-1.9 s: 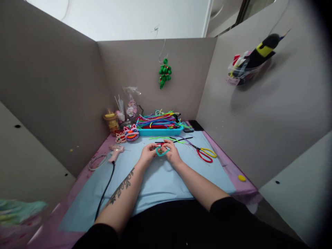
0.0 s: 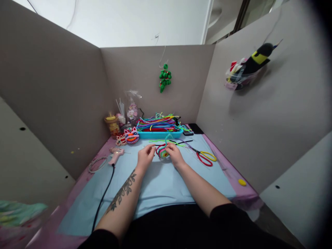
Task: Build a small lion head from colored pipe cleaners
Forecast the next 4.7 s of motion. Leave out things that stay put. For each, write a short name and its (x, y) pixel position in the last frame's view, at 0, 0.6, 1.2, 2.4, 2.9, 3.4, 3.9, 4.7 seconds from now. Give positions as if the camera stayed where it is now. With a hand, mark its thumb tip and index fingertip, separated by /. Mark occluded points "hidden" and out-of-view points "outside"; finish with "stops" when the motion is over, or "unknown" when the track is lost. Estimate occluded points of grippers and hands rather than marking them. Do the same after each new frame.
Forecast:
left hand: (157, 149)/(157, 147) (158, 149)/(158, 152) (159, 150)/(159, 153) (159, 148)/(154, 146) stops

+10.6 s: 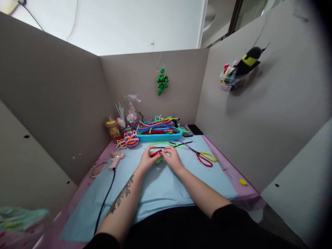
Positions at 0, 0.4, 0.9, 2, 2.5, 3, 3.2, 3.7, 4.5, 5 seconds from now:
right hand: (163, 152)/(162, 154) (162, 153)/(159, 151) (165, 152)/(163, 152) (165, 150)/(165, 150) (162, 152)/(162, 152) (165, 149)/(165, 151) (167, 148)/(166, 150) (167, 147)/(167, 149) (163, 150)/(163, 151) (164, 152)/(161, 147)

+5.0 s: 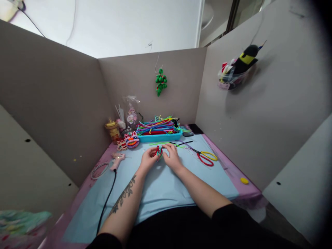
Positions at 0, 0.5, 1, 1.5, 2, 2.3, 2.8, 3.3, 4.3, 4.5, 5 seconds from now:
multicolored pipe cleaner lion head: (158, 153) (157, 151) (154, 150) (160, 157) (162, 159) (162, 160) (160, 159) (160, 161) (161, 159) stops
right hand: (164, 152)/(161, 148) (160, 155)/(158, 154) (161, 156)/(158, 157) (164, 151)/(161, 148) (164, 152)/(162, 152) (164, 152)/(162, 152) (162, 153)/(163, 154) (163, 158)/(164, 158) (163, 158)/(160, 153) (162, 158)/(161, 150) (162, 158)/(161, 155)

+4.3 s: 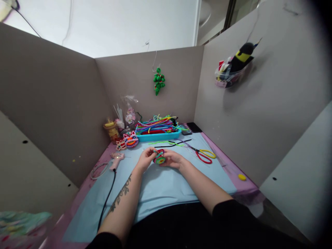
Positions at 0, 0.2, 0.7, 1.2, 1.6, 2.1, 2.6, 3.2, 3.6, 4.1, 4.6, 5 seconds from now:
multicolored pipe cleaner lion head: (160, 158) (160, 156) (159, 155) (160, 155) (160, 152) (160, 152) (161, 153) (155, 150) (156, 151) (154, 149) stops

